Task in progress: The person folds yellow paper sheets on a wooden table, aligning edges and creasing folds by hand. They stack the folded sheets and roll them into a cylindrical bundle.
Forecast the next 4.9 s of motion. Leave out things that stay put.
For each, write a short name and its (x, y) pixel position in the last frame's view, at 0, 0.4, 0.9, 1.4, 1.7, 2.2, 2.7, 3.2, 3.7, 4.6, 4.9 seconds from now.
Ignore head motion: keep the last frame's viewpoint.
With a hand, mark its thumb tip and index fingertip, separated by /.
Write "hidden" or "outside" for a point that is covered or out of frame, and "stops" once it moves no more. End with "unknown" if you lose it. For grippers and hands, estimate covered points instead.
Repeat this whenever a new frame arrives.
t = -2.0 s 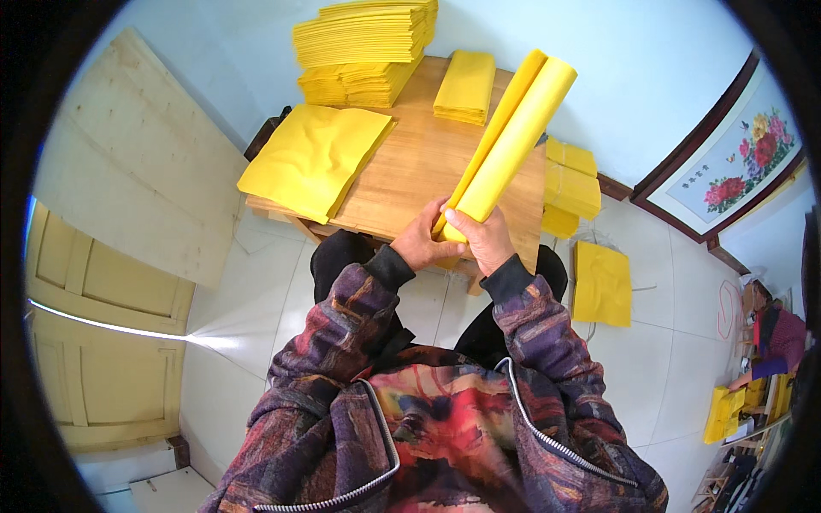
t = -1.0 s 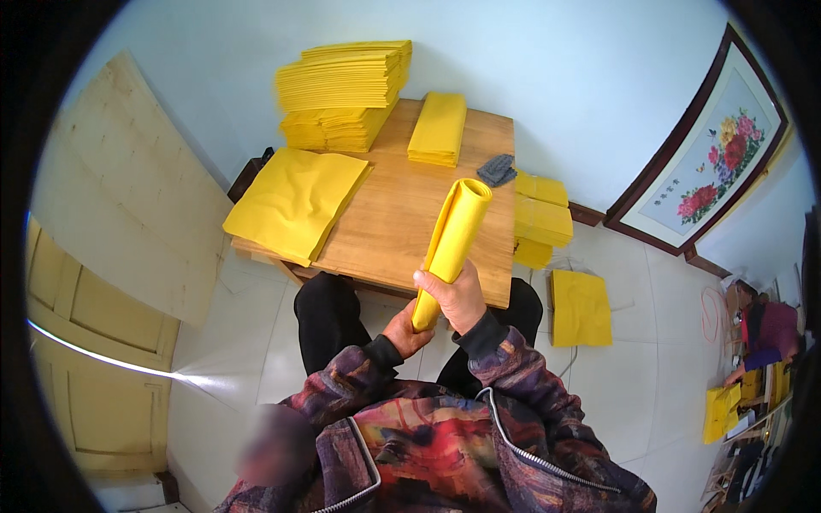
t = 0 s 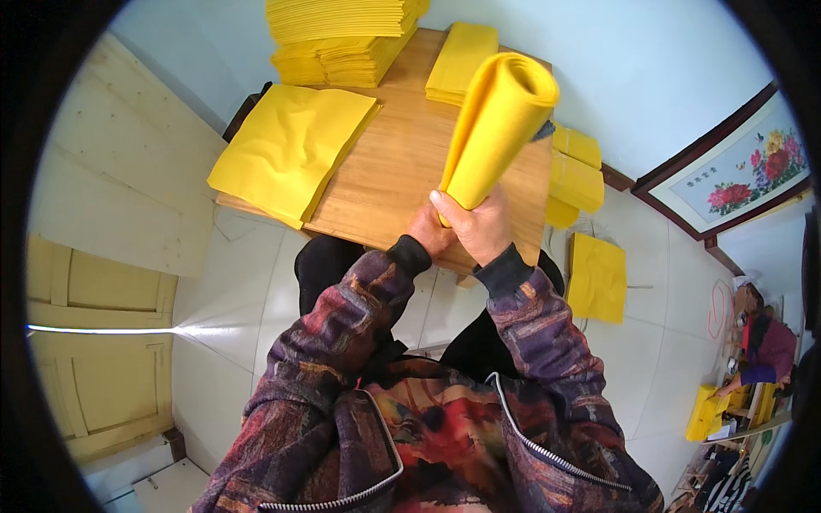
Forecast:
rolled bundle of yellow paper sheets: (486, 150) (495, 215) (462, 217) (440, 211) (439, 212) (441, 214) (443, 215) (441, 214) (446, 226) (423, 271) (414, 277)
left hand: (469, 225)/(469, 203) (403, 235)/(404, 217) (377, 209)/(390, 196) (373, 206)/(388, 196) (375, 208)/(388, 196) (378, 216)/(394, 198) (399, 219)/(428, 192) (404, 224)/(419, 206) (401, 232)/(410, 218) (384, 291)/(396, 263) (383, 281)/(390, 260)
right hand: (437, 198)/(447, 176) (527, 210)/(529, 192) (521, 225)/(538, 199) (490, 219)/(489, 202) (486, 210)/(483, 194) (482, 208)/(481, 199) (481, 213)/(482, 203) (481, 210)/(481, 198) (456, 240)/(454, 227) (452, 294)/(452, 268) (453, 318)/(451, 295)

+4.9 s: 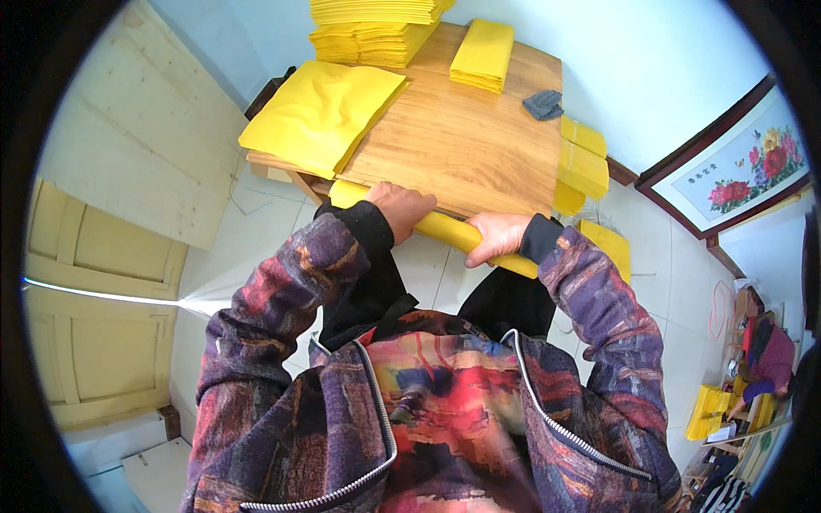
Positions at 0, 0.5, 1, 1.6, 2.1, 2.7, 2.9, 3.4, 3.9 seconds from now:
rolled bundle of yellow paper sheets: (436, 227) (433, 230) (442, 239) (426, 232) (424, 226) (426, 228) (424, 224) (401, 85) (462, 108)
left hand: (406, 231)/(414, 211) (405, 236)/(412, 217) (399, 247)/(405, 231) (394, 239)/(397, 226) (402, 214)/(406, 209) (405, 216)/(407, 211) (400, 212)/(408, 201) (471, 150)/(462, 114) (487, 161)/(480, 155)
right hand: (472, 265)/(470, 248) (472, 260)/(474, 244) (473, 257)/(477, 236) (475, 261)/(476, 240) (476, 270)/(477, 251) (474, 274)/(476, 253) (470, 268)/(471, 248) (432, 201)/(435, 167) (444, 182)/(452, 160)

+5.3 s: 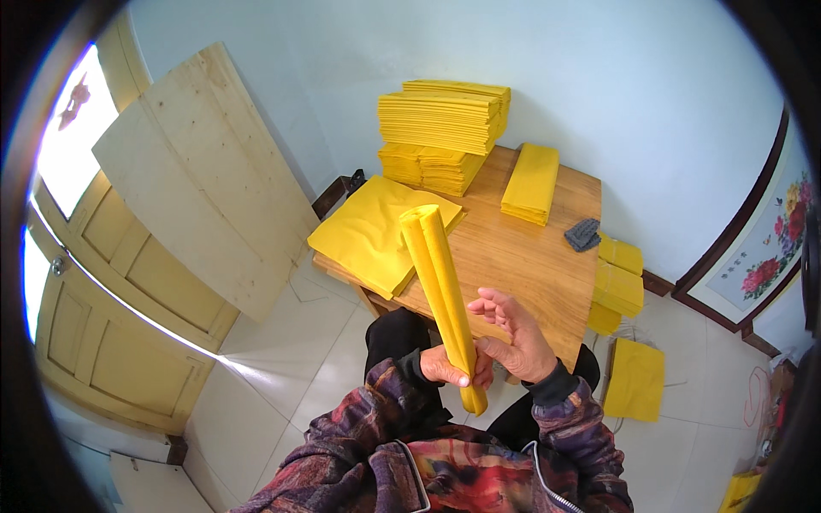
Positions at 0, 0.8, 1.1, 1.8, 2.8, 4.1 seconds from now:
rolled bundle of yellow paper sheets: (445, 304) (497, 303) (497, 310) (501, 308) (534, 298) (545, 242)
left hand: (465, 384)/(474, 373) (500, 357)/(501, 342) (503, 358)/(498, 343) (499, 358)/(499, 341) (492, 370)/(491, 341) (475, 310)/(472, 294)
right hand: (477, 345)/(483, 292) (472, 327)/(482, 313) (483, 320)/(485, 311) (487, 318)/(490, 308) (504, 313)/(504, 298) (504, 270)/(516, 266)

